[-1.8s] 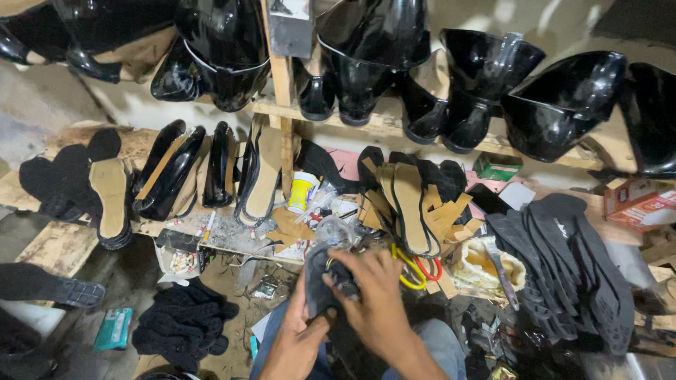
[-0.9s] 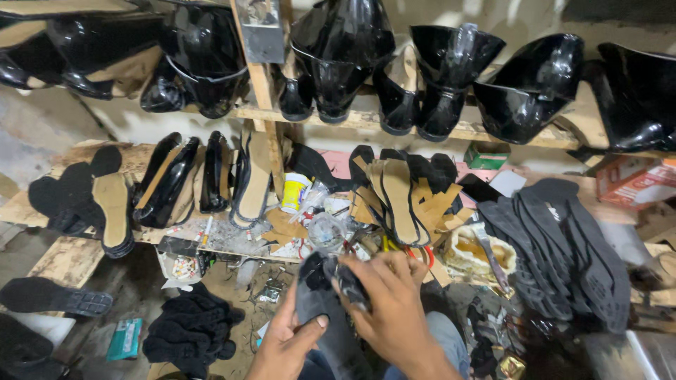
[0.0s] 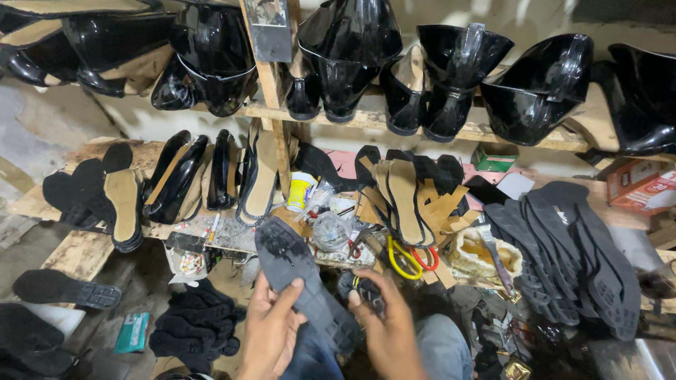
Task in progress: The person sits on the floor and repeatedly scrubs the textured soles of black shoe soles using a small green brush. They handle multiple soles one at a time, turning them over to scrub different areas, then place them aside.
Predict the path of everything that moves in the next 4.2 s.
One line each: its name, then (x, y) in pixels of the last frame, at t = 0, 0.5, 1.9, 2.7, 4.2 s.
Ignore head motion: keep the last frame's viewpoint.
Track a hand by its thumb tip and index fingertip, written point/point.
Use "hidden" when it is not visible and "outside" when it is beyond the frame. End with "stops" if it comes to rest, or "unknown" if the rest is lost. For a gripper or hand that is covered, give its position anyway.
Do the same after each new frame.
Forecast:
black rubber shoe sole: (304, 283) (317, 269) (283, 242) (316, 308) (248, 277)
small dark scrubber with yellow-green band: (359, 288) (363, 269) (356, 309) (345, 300) (353, 297)
left hand: (298, 284)/(291, 259) (330, 299)/(316, 268) (316, 289)/(289, 255) (307, 291)/(291, 267) (249, 286)/(220, 264)
right hand: (349, 298)/(355, 276) (353, 273)/(362, 253) (346, 318)/(349, 289) (366, 318)/(342, 280) (349, 310)/(338, 279)

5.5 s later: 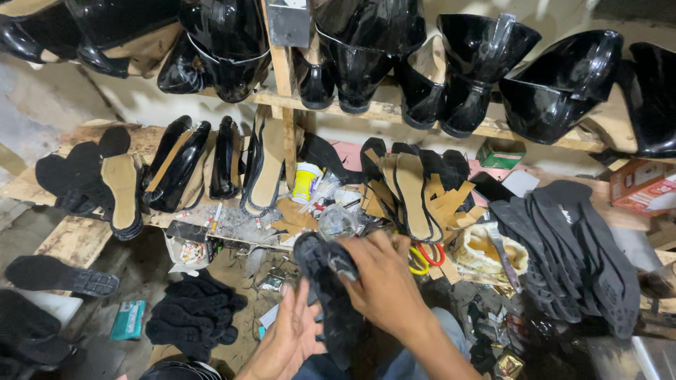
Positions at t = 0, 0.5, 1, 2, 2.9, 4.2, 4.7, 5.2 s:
black rubber shoe sole: (330, 296) (285, 270) (296, 267) (275, 270) (314, 289) outside hidden hidden
small dark scrubber with yellow-green band: (341, 262) (346, 309) (324, 293) (323, 308) (336, 313) (392, 289) (382, 308) (603, 263)
left hand: (285, 291)/(315, 274) (237, 277)/(272, 249) (292, 284)/(309, 258) (236, 293)/(293, 254) (270, 295)/(312, 270) (146, 342)/(125, 347) (173, 318)/(148, 338) unknown
right hand: (343, 277)/(336, 241) (374, 322)/(340, 297) (334, 310)/(326, 276) (333, 326)/(321, 292) (347, 328)/(331, 292) (383, 299)/(382, 271) (381, 321)/(372, 287) (570, 265)/(629, 256)

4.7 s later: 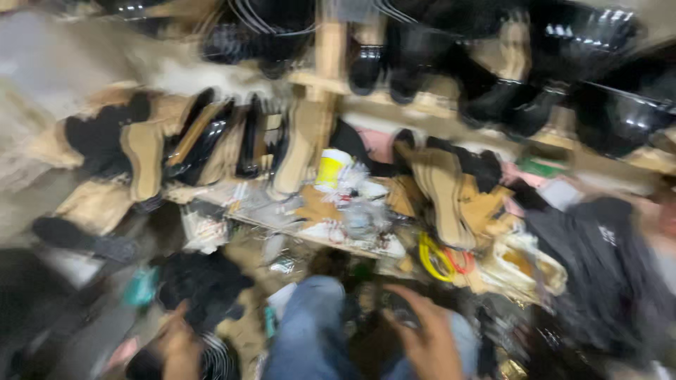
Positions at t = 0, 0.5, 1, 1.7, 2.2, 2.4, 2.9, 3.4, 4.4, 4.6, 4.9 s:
black rubber shoe sole: hidden (632, 266) (643, 273) (293, 296) (290, 300) (317, 292) (348, 289) (351, 299) (348, 303) (330, 274) (344, 262)
small dark scrubber with yellow-green band: (399, 309) (643, 291) outside (385, 234) (370, 209) (385, 214) (380, 259) (382, 270) (381, 274) (389, 270) (403, 265)
right hand: (397, 323)/(391, 287) (605, 288)/(674, 287) (671, 299)/outside (387, 250)/(381, 224) (369, 221)/(372, 204) (374, 222)/(378, 211) (362, 262)/(372, 239) (375, 292)/(369, 251) (382, 289)/(375, 254) (380, 280)/(387, 256) (395, 269)/(407, 250)

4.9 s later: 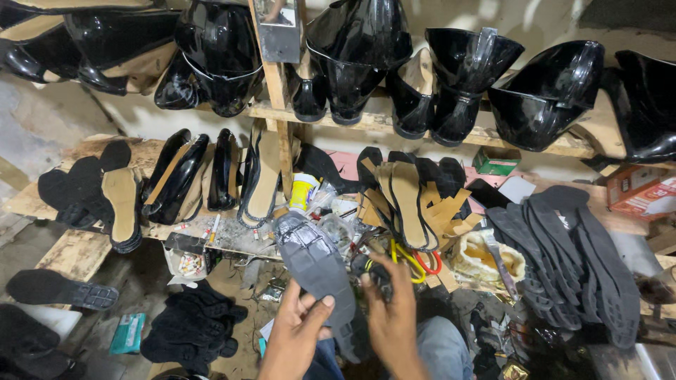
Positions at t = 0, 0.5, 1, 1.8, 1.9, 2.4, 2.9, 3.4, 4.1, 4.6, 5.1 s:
black rubber shoe sole: (320, 277) (290, 267) (269, 260) (285, 243) (328, 227) (329, 305) (310, 290) (326, 303) (263, 278) (286, 271) (329, 285)
small dark scrubber with yellow-green band: (372, 271) (362, 284) (354, 299) (363, 290) (383, 278) (361, 282) (355, 282) (344, 281) (351, 305) (333, 308) (355, 282)
left hand: (331, 301)/(321, 267) (304, 281)/(292, 256) (296, 282)/(281, 260) (311, 289)/(277, 258) (305, 289)/(274, 254) (330, 295)/(320, 263) (290, 267)/(282, 248) (321, 306)/(306, 272) (282, 291)/(251, 258) (281, 286)/(290, 255) (298, 300)/(326, 285)
right hand: (365, 276)/(373, 256) (356, 296)/(352, 271) (365, 316)/(346, 281) (356, 297)/(361, 272) (376, 285)/(384, 263) (358, 294)/(362, 259) (348, 312)/(356, 267) (364, 298)/(338, 267) (374, 320)/(346, 285) (328, 308)/(336, 281) (340, 291)/(346, 263)

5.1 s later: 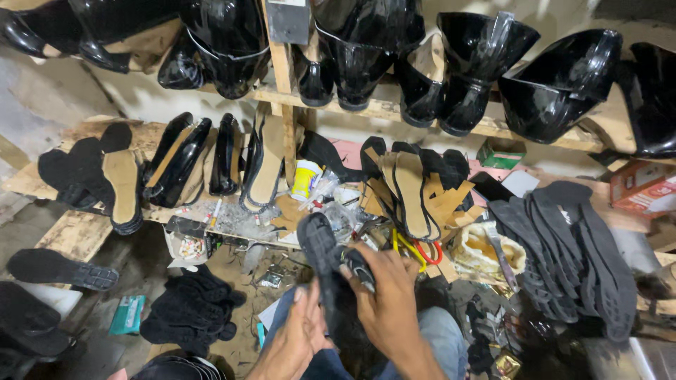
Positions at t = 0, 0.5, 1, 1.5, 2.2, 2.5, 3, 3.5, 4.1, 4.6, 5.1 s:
black rubber shoe sole: (330, 272) (312, 267) (324, 287) (323, 292) (325, 296) (321, 291) (313, 319) (317, 289) (352, 291) (322, 287) (340, 287)
small dark scrubber with yellow-green band: (357, 269) (330, 296) (342, 273) (351, 275) (340, 296) (344, 311) (339, 325) (375, 279) (399, 247) (389, 276) (432, 260)
left hand: (299, 286)/(326, 272) (267, 279)/(317, 264) (278, 284)/(318, 267) (289, 279)/(309, 258) (300, 286)/(321, 265) (298, 288)/(309, 259) (325, 303)/(317, 264) (324, 320)/(303, 279) (345, 348)/(313, 308) (323, 301)/(308, 266) (312, 308)/(341, 277)
right hand: (342, 278)/(348, 251) (334, 314)/(333, 279) (334, 286)/(339, 255) (337, 285)/(346, 263) (365, 309)/(334, 286) (373, 322)/(340, 303) (337, 327)/(342, 307) (378, 282)/(386, 269) (377, 273)/(415, 240) (367, 303)/(389, 263) (438, 280)/(448, 258)

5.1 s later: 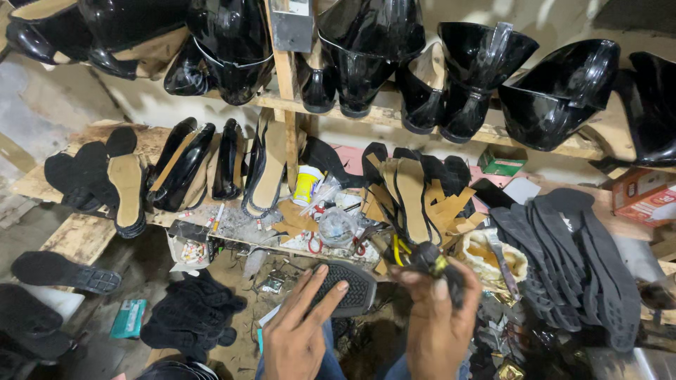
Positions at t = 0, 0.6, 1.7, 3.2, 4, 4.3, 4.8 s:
black rubber shoe sole: (340, 292) hidden (329, 300) (185, 334) hidden hidden hidden
small dark scrubber with yellow-green band: (433, 266) (331, 256) (348, 282) (396, 322) (411, 310) (605, 302) (643, 309)
left hand: (312, 313)/(341, 282) (343, 332)/(353, 307) (317, 299)/(313, 273) (164, 325)/(162, 324) (225, 304)/(221, 302) (222, 293)/(218, 291) (144, 337)/(149, 326)
right hand: (439, 287)/(449, 264) (323, 276)/(338, 241) (351, 296)/(350, 268) (388, 322)/(385, 305) (404, 314)/(404, 296) (582, 307)/(605, 290) (615, 329)/(673, 310)

